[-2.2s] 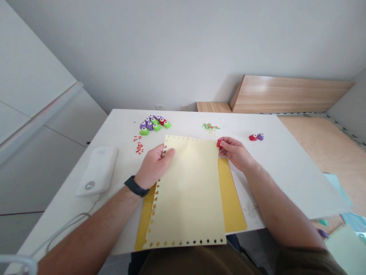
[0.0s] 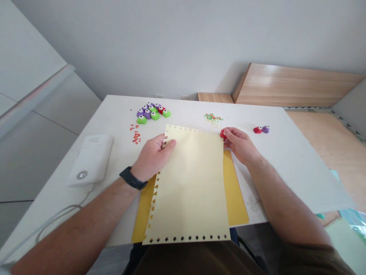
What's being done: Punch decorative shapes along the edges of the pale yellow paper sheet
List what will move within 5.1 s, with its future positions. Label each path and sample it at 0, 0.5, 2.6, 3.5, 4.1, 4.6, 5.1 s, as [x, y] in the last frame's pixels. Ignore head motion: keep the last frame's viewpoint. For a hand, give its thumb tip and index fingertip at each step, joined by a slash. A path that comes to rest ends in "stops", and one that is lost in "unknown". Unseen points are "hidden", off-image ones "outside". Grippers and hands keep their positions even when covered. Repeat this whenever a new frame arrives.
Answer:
pale yellow paper sheet: [192, 178] [192, 177] [189, 176] [190, 183] [190, 188] [194, 192] [194, 192]
left hand: [177, 142]/[174, 148] [177, 142]/[173, 148] [174, 141]/[171, 146] [176, 143]/[173, 150] [175, 140]/[172, 133] [215, 139]/[214, 137] [221, 140]/[221, 139]
right hand: [225, 130]/[223, 135] [226, 129]/[225, 135] [229, 127]/[226, 134] [231, 125]/[227, 134] stops

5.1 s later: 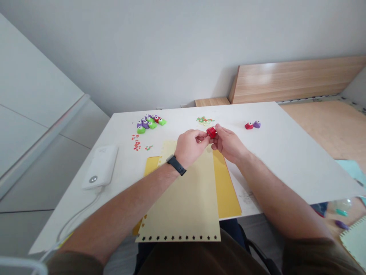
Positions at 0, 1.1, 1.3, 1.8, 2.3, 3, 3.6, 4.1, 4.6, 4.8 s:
pale yellow paper sheet: [185, 187] [185, 187] [185, 187] [185, 187] [183, 185] [174, 177] [173, 174] stops
red craft punch: [212, 133] [218, 130] [219, 129] [216, 136] [215, 138] [214, 138] [209, 138] stops
left hand: [209, 138]/[209, 138] [199, 129]/[201, 128] [196, 129]/[195, 128] [177, 149]/[169, 139] [175, 149]/[168, 140] [168, 142]/[165, 141] stops
right hand: [214, 122]/[210, 133] [221, 118]/[217, 129] [223, 116]/[219, 128] [210, 132]/[215, 131] [212, 135]/[215, 133] [209, 136]/[214, 134] [207, 136]/[208, 134] stops

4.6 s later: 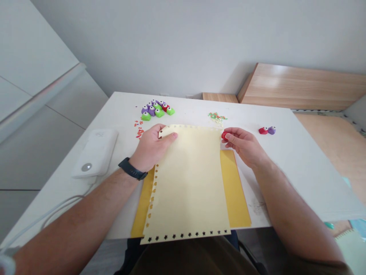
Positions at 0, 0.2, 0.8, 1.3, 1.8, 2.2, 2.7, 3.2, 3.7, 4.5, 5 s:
right hand: [226, 134]/[225, 132] [224, 136]/[224, 133] [221, 139]/[222, 135] [220, 143]/[222, 137] stops

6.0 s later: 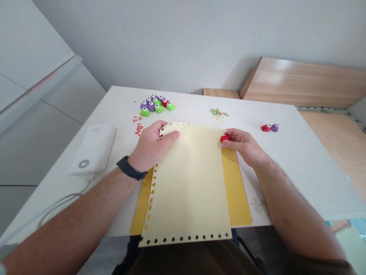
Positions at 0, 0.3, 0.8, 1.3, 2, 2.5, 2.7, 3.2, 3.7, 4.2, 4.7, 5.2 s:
right hand: [222, 143]/[222, 136] [223, 142]/[222, 135] [224, 143]/[223, 135] [224, 142]/[223, 134] [224, 142]/[223, 135] [223, 143]/[222, 136] [223, 142]/[223, 134] [223, 140]/[222, 135] [223, 137]/[223, 134] [224, 134]/[223, 133] [225, 132]/[223, 134] [226, 131]/[224, 134]

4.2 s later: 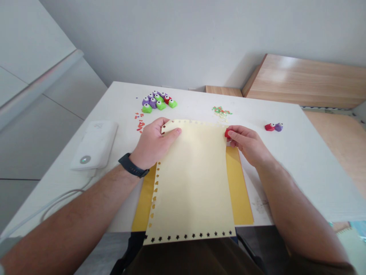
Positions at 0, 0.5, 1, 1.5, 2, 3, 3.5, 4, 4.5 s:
right hand: [227, 133]/[226, 132] [229, 130]/[226, 133] [230, 129]/[227, 133] [231, 128]/[229, 132] [232, 127]/[229, 131] [234, 123]/[230, 132] [230, 129]/[231, 128] [228, 134]/[228, 130] [226, 136]/[226, 133]

